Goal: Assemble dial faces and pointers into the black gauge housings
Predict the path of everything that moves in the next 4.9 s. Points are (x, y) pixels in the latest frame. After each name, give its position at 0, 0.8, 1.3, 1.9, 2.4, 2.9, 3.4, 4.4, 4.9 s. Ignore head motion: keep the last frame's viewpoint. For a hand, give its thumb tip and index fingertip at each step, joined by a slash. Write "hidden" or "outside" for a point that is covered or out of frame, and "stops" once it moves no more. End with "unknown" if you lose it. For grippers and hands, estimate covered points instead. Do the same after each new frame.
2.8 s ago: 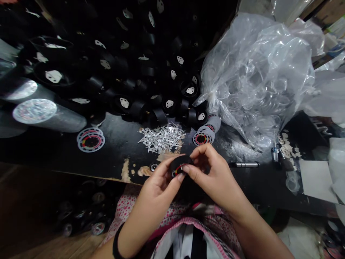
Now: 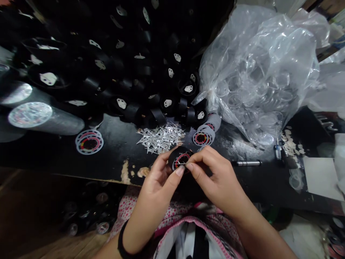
black gauge housing: (181, 159) (174, 174) (175, 168) (199, 164) (202, 164) (198, 167) (200, 164) (194, 162) (196, 163)
printed dial face: (182, 162) (176, 181) (175, 169) (199, 163) (202, 163) (198, 167) (200, 163) (194, 162) (198, 166)
white gauge pointer: (182, 164) (177, 180) (174, 169) (198, 163) (201, 163) hidden hidden (193, 163) (194, 165)
metal pen-shaped press tool: (247, 163) (247, 163) (247, 163) (247, 162) (252, 166) (217, 161) (244, 160) (265, 160) (283, 161)
clear round lens cover: hidden (207, 154) (206, 153) (230, 138) stops
left hand: (183, 164)/(181, 152) (177, 180)/(176, 167) (178, 165)/(177, 160) (191, 161)/(201, 160) (197, 160)/(205, 158) (197, 160)/(204, 158) (200, 160)/(203, 157) (187, 158)/(194, 158) (194, 166)/(192, 152)
right hand: (189, 163)/(190, 170) (180, 177)/(189, 187) (205, 164)/(214, 147) (248, 168)/(240, 159) (248, 152)/(237, 155) (215, 152)/(200, 154) (219, 159)/(208, 167) (286, 155)/(280, 151) (202, 166)/(199, 168)

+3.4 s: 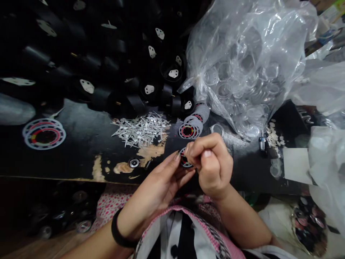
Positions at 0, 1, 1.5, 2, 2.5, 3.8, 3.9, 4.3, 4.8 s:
black gauge housing: (185, 158) (178, 156) (180, 157) (177, 159) (177, 159) hidden hidden hidden hidden
printed dial face: (185, 157) (178, 156) (182, 160) (178, 161) (177, 158) hidden hidden hidden hidden
metal pen-shaped press tool: (226, 153) (249, 151) (258, 153) stops
clear round lens cover: (217, 129) (217, 129) (217, 129) (217, 129) (225, 128) hidden hidden hidden hidden
black gauge housing: (86, 87) (86, 87) (86, 87) (86, 87) (86, 87) (86, 87) (86, 87) (79, 87) (102, 135)
left hand: (185, 154)/(189, 151) (170, 152)/(179, 152) (178, 161)/(177, 146) (172, 159)/(171, 148) (176, 157)/(181, 154) (87, 210)/(77, 187) (80, 164)/(72, 135) (85, 104)/(98, 76) (117, 141)/(104, 126)
right hand: (202, 152)/(190, 161) (269, 146)/(264, 143) (186, 160)/(184, 162) (199, 146)/(196, 144) (230, 131)/(226, 122) (161, 154)/(159, 164) (146, 170)/(149, 179) (158, 166)/(158, 176) (190, 136)/(190, 124)

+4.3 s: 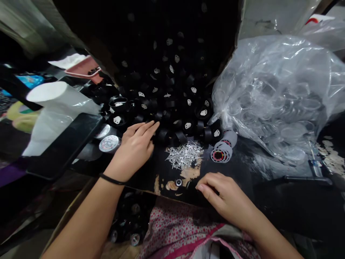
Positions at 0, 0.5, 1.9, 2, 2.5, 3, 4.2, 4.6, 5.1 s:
black gauge housing: (153, 131) (165, 160) (190, 177) (192, 176) (200, 176) (204, 180) (176, 180) (173, 178) (188, 175)
printed dial face: hidden (219, 153) (214, 170) (216, 171) (216, 175) (207, 181) (176, 180) (173, 178) (188, 175)
left hand: (155, 140)/(162, 123) (174, 165)/(166, 155) (181, 170)/(192, 166) (184, 170)/(193, 165) (195, 174)/(199, 166) (201, 181)/(203, 170) (177, 177)/(179, 174) (175, 175)/(177, 172) (188, 174)/(190, 169)
right hand: (199, 185)/(199, 194) (222, 159)/(221, 148) (215, 168)/(213, 157) (215, 170)/(211, 160) (218, 170)/(219, 168) (209, 173)/(213, 175) (195, 164)/(197, 164) (192, 165)/(194, 166) (204, 176)/(209, 180)

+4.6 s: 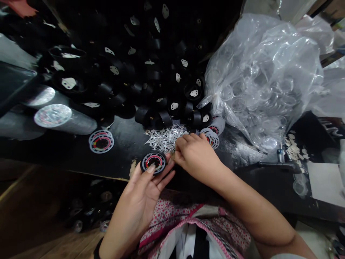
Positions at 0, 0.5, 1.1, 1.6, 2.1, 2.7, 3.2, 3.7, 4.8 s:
metal pen-shaped press tool: (276, 165) (276, 165) (276, 165) (276, 165) (276, 165) hidden hidden (246, 167) (289, 160)
black gauge housing: (154, 163) (172, 160) (189, 160) (188, 164) (197, 169) (208, 169) (207, 169) (209, 171) (199, 161)
printed dial face: (154, 163) (172, 160) (190, 163) (190, 169) (197, 169) (208, 168) (207, 168) (209, 170) (199, 162)
white gauge pointer: hidden (189, 160) (191, 165) (191, 169) (197, 168) hidden hidden (208, 170) hidden
left hand: (157, 160)/(159, 156) (172, 159)/(176, 153) (192, 163)/(189, 152) (191, 167)/(191, 159) (197, 165)/(196, 160) (209, 166)/(213, 165) (208, 164)/(212, 165) (204, 164)/(211, 166) (199, 159)/(197, 156)
right hand: (177, 149)/(179, 151) (190, 162)/(194, 165) (197, 164)/(196, 169) (197, 168)/(199, 178) unknown

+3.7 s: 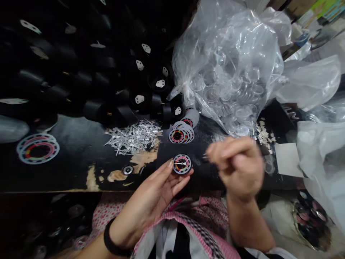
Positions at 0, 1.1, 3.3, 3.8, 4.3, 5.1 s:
metal pen-shaped press tool: (211, 155) (251, 148) stops
black gauge housing: (182, 165) (169, 156) hidden (210, 96) (204, 116) (171, 164)
printed dial face: (182, 164) (170, 157) hidden (210, 96) (204, 116) (171, 164)
white gauge pointer: (181, 164) hidden hidden (209, 96) (204, 115) (171, 165)
clear plastic bag of lenses: (227, 68) (227, 68) hidden hidden (234, 70) (242, 71)
left hand: (176, 158)/(184, 159) (168, 155)/(168, 151) unknown
right hand: (228, 150)/(222, 153) (174, 156)/(175, 160) unknown

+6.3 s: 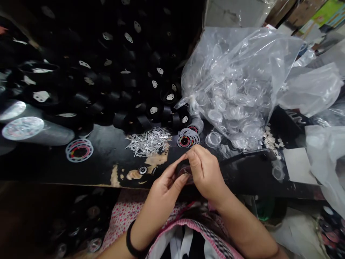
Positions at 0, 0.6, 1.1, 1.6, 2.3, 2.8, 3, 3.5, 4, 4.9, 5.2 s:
black gauge housing: (184, 171) (184, 172) (169, 173) hidden hidden hidden hidden hidden hidden hidden hidden
printed dial face: (184, 173) (185, 173) (170, 176) hidden hidden hidden hidden hidden hidden hidden hidden
clear round lens cover: (185, 170) (185, 172) (170, 176) hidden hidden hidden hidden hidden hidden hidden hidden
black gauge housing: (121, 120) (121, 120) (121, 120) (121, 120) (139, 164) (151, 164) (151, 164) (149, 163) (144, 169) (155, 162) (150, 164)
printed dial face: hidden hidden hidden hidden hidden (187, 138) (186, 140) (177, 151) (174, 162) stops
left hand: (187, 170)/(186, 155) (186, 173)/(186, 158) (175, 176)/(173, 162) (107, 168)/(95, 150) (135, 161)/(144, 151) (144, 160)/(156, 153) (141, 157)/(158, 153) (138, 157)/(153, 152) (128, 163)/(150, 155) (150, 162)/(157, 152) (136, 162)/(149, 152)
right hand: (188, 152)/(185, 163) (189, 150)/(188, 164) (172, 148)/(172, 167) (149, 167)/(149, 176) (154, 170)/(148, 155) (188, 136)/(189, 137) (185, 142)/(186, 134) (179, 150)/(179, 142) (171, 162)/(173, 152) (179, 153)/(176, 151) (175, 160)/(172, 150)

